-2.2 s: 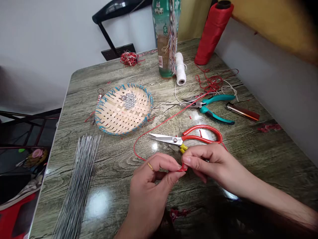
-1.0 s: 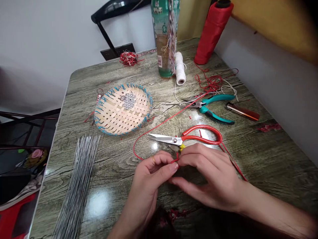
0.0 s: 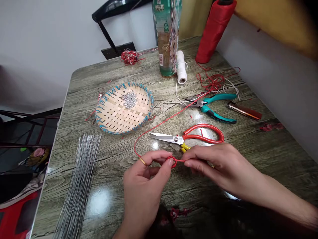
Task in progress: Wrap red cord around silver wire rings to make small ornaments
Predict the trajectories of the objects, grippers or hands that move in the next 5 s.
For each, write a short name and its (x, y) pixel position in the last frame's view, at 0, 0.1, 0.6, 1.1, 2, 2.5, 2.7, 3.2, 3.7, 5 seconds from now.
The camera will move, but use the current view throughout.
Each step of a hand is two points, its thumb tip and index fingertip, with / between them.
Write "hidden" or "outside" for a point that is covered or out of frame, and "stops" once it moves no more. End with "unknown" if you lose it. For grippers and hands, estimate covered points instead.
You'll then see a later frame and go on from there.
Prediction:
small wire ring wrapped in red cord: (172, 162) (175, 164) (181, 169) (182, 169) (175, 161) (177, 160) (177, 160) (181, 162) (181, 164) (181, 166)
left hand: (172, 160)/(172, 155) (173, 162)/(177, 157) (179, 167)/(181, 160) (179, 166)/(180, 165) (174, 159)/(178, 160) (177, 161)/(178, 167) (178, 161)/(177, 168) (180, 164)/(181, 166) (180, 165)/(179, 153) (179, 166)/(180, 158)
right hand: (187, 165)/(183, 166) (187, 164)/(189, 173) (190, 149)/(192, 158) (188, 151)/(196, 161) (183, 165)/(182, 163) (185, 161)/(183, 161) (181, 173)/(183, 166) (187, 158)/(196, 169) (191, 149)/(188, 157) (194, 155)/(195, 157)

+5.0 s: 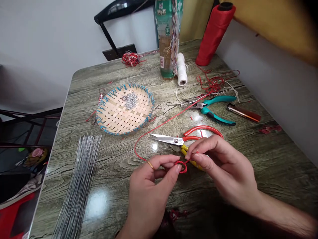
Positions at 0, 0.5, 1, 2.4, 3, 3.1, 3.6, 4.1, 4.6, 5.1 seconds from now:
small wire ring wrapped in red cord: (181, 167) (184, 169) (182, 177) (175, 162) (176, 164) (177, 164) (183, 170) (177, 166) (178, 165) (178, 167)
left hand: (179, 167)/(180, 159) (182, 170)/(185, 162) (184, 172)/(185, 172) (173, 162)/(172, 162) (174, 162)/(173, 163) (174, 163)/(174, 163) (184, 169)/(182, 165) (176, 166)/(181, 158) (175, 163)/(176, 164) (172, 165)/(178, 161)
right hand: (195, 156)/(195, 158) (192, 152)/(197, 156) (188, 148)/(192, 155) (183, 172)/(175, 170) (189, 177)/(174, 173) (189, 177)/(177, 177) (189, 155)/(195, 160) (185, 165)/(189, 163) (187, 172)/(189, 173) (187, 162)/(194, 161)

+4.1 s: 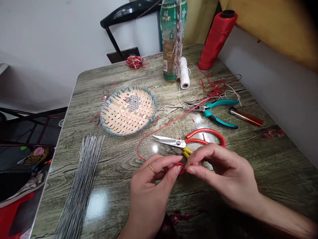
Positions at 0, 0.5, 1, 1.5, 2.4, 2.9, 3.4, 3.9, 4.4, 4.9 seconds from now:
small wire ring wrapped in red cord: (180, 168) (181, 167) (181, 170) (188, 173) (181, 163) (180, 163) (180, 164) (181, 163) (181, 164) (179, 165)
left hand: (179, 168)/(184, 161) (178, 165)/(179, 166) (174, 167)/(180, 163) (185, 171)/(188, 174) (183, 167)/(182, 167) (184, 165)/(183, 166) (178, 162)/(173, 155) (181, 165)/(175, 157) (181, 165)/(180, 160) (179, 166)/(175, 153)
right hand: (188, 168)/(192, 165) (189, 174)/(192, 175) (190, 164)/(196, 164) (183, 160)/(185, 160) (186, 162)/(185, 164) (189, 168)/(185, 171) (188, 161)/(187, 164) (188, 163)/(187, 165) (188, 164)/(186, 165) (185, 168)/(180, 167)

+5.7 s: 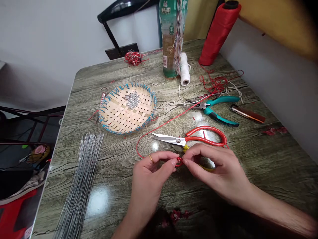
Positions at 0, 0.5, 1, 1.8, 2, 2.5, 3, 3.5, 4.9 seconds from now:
left hand: (177, 159)/(178, 156) (177, 159)/(175, 154) (177, 160)/(172, 158) (177, 158)/(176, 155) (179, 160)/(178, 159) (173, 156)/(171, 155) (178, 161)/(177, 160) (180, 163)/(181, 159) (179, 163)/(179, 161)
right hand: (187, 161)/(185, 164) (185, 163)/(183, 162) (188, 160)/(183, 156) (189, 159)/(186, 156) (189, 162)/(187, 159) (189, 160)/(187, 158) (189, 164)/(186, 167) (185, 160)/(187, 165) (183, 158)/(182, 162)

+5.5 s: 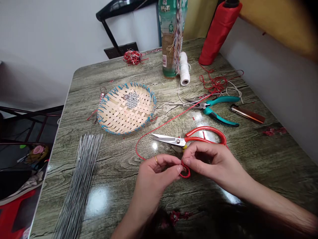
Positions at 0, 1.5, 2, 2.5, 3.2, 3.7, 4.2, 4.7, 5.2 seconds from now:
small wire ring wrapped in red cord: (185, 171) (181, 167) (178, 165) (181, 168) (182, 169) (182, 169) (179, 170) (181, 172) (183, 173)
right hand: (181, 162)/(186, 167) (185, 167)/(188, 167) (184, 172)/(180, 170) (187, 167)/(185, 169) (187, 166)/(188, 170) (182, 161)/(186, 168) (182, 166)/(185, 172) (189, 167)/(186, 167) (190, 168)/(187, 173)

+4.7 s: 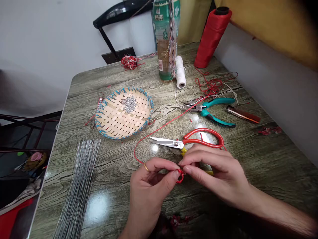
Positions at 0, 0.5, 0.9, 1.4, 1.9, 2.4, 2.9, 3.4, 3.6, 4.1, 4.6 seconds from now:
small wire ring wrapped in red cord: (179, 175) (181, 176) (182, 176) (180, 173) (172, 172) (174, 170) (178, 174) (183, 175) (182, 175) (186, 179) (182, 176)
left hand: (179, 170)/(178, 169) (181, 173)/(183, 173) (179, 173)/(179, 172) (177, 167)/(177, 162) (171, 163)/(165, 161) (174, 164)/(166, 165) (184, 169)/(173, 168) (183, 168)/(174, 167) (182, 167)/(176, 169) (187, 176)/(188, 176) (182, 171)/(183, 171)
right hand: (186, 170)/(183, 170) (188, 171)/(185, 176) (191, 170)/(187, 168) (185, 162)/(187, 171) (187, 164)/(193, 176) (180, 183)/(181, 157) (183, 180)/(176, 176) (187, 158)/(190, 160) (189, 157)/(194, 156) (196, 162)/(203, 174) (193, 171)/(174, 164)

